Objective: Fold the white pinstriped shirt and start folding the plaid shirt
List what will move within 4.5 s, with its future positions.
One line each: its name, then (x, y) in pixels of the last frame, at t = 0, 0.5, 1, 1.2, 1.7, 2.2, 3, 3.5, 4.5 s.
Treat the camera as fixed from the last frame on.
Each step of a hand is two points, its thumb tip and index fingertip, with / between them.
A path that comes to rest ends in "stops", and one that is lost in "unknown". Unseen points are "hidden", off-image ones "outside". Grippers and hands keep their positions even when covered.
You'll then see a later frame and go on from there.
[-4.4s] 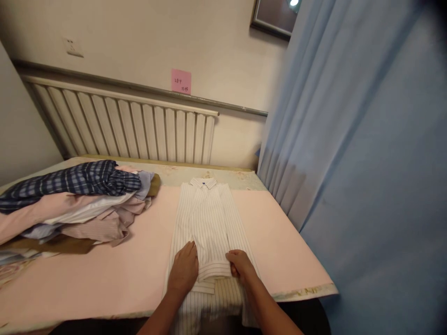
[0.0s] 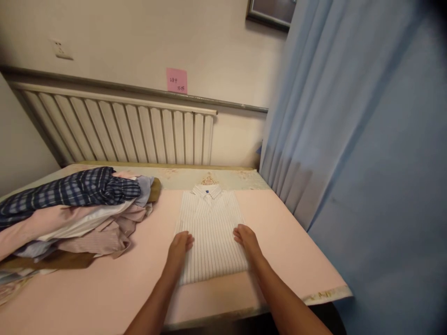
left hand: (186, 232)/(189, 232) (209, 256)/(210, 242) (196, 258)/(195, 244) (194, 259)/(193, 245) (223, 260)/(222, 245) (214, 263)/(213, 246) (194, 265)/(192, 249) (193, 265)/(192, 249) (190, 266)/(191, 251)
right hand: (239, 225)/(236, 225) (216, 255)/(214, 241) (235, 252)/(235, 239) (237, 253)/(237, 240) (238, 253)/(237, 239) (238, 253)/(238, 239) (238, 253)/(237, 241) (238, 253)/(237, 241) (195, 270)/(191, 254)

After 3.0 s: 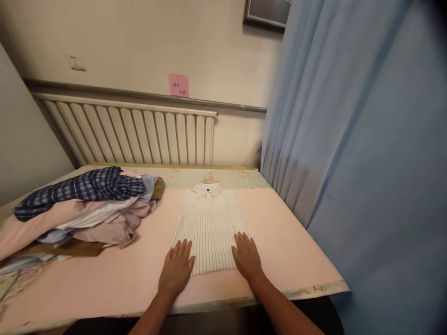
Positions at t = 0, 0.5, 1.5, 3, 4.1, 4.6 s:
left hand: (193, 257)/(192, 242) (192, 257)/(191, 243) (190, 258)/(191, 244) (191, 257)/(191, 243) (193, 265)/(193, 246) (170, 273)/(182, 257)
right hand: (235, 248)/(235, 236) (235, 248)/(235, 236) (194, 261)/(190, 246) (214, 258)/(213, 242) (232, 266)/(226, 250) (253, 261)/(240, 249)

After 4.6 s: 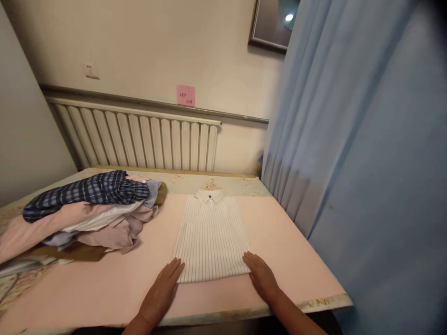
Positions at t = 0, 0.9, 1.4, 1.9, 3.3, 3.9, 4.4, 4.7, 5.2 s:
white pinstriped shirt: (212, 235) (215, 280) (216, 253) (218, 253) (216, 256) stops
right hand: (256, 271)/(242, 258) (287, 306)/(279, 296) (248, 224)/(249, 230) (243, 231)/(245, 222) unknown

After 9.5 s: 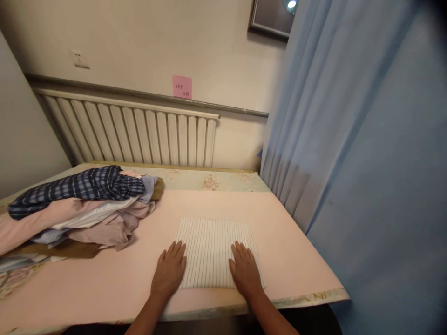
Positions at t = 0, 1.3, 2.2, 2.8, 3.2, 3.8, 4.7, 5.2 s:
left hand: (183, 258)/(186, 245) (183, 258)/(186, 246) (183, 256)/(185, 245) (217, 251)/(218, 237) (207, 246)/(207, 232) (194, 253)/(193, 239) stops
right hand: (232, 259)/(232, 246) (233, 260)/(232, 246) (232, 259)/(232, 246) (232, 258)/(232, 245) (233, 258)/(232, 245) (233, 259)/(232, 246) (209, 247)/(209, 233) (213, 240)/(216, 227)

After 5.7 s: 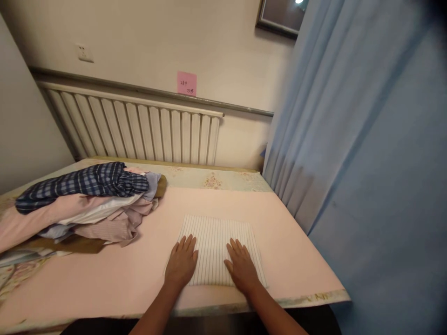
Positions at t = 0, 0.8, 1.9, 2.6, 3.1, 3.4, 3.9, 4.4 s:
white pinstriped shirt: (217, 250) (218, 250) (231, 243) (226, 251) stops
right hand: (227, 260)/(226, 245) (250, 283)/(233, 264) (273, 269)/(257, 249) (270, 282)/(253, 260) (269, 284)/(253, 260) (268, 284)/(253, 260) (269, 283)/(253, 260) (244, 270)/(240, 252)

